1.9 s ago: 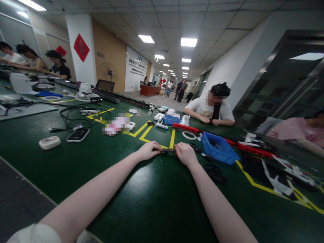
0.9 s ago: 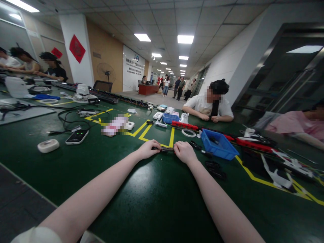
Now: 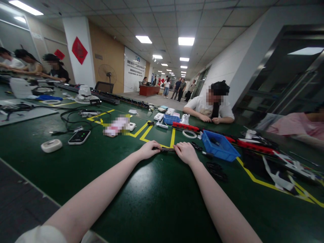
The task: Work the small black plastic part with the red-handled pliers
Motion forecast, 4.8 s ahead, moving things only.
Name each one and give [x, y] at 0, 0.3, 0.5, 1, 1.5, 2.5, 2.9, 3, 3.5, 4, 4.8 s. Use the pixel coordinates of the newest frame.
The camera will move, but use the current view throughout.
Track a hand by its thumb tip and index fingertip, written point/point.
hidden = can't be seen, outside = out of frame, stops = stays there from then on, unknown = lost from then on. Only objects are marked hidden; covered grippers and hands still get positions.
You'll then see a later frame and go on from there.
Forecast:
left hand: [160, 150]/[162, 150] [159, 150]/[163, 150] [158, 150]/[163, 151] [159, 148]/[162, 149] [164, 154]/[163, 149] [167, 159]/[163, 152] stops

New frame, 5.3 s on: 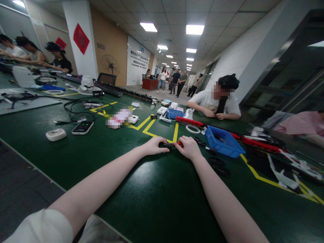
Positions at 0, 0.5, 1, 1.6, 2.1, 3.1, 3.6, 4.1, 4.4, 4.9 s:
left hand: [169, 151]/[167, 147] [169, 150]/[167, 146] [169, 152]/[169, 142] [168, 151]/[169, 142] [168, 151]/[167, 144] [168, 152]/[166, 146] [167, 152]/[167, 143] stops

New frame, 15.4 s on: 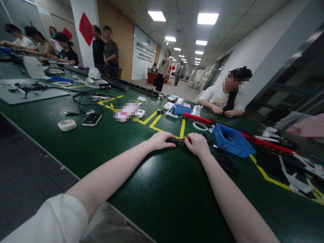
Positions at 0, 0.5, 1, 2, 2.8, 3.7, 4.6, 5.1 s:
left hand: [176, 146]/[175, 139] [176, 146]/[176, 139] [175, 145]/[177, 139] [172, 142]/[171, 137] [172, 143]/[172, 138] [172, 142]/[170, 137] stops
right hand: [185, 138]/[187, 141] [183, 137]/[184, 141] [188, 141]/[190, 138] [186, 143]/[192, 138] [186, 144]/[192, 140] [187, 143]/[192, 137] [186, 144]/[191, 138] [185, 144]/[191, 140]

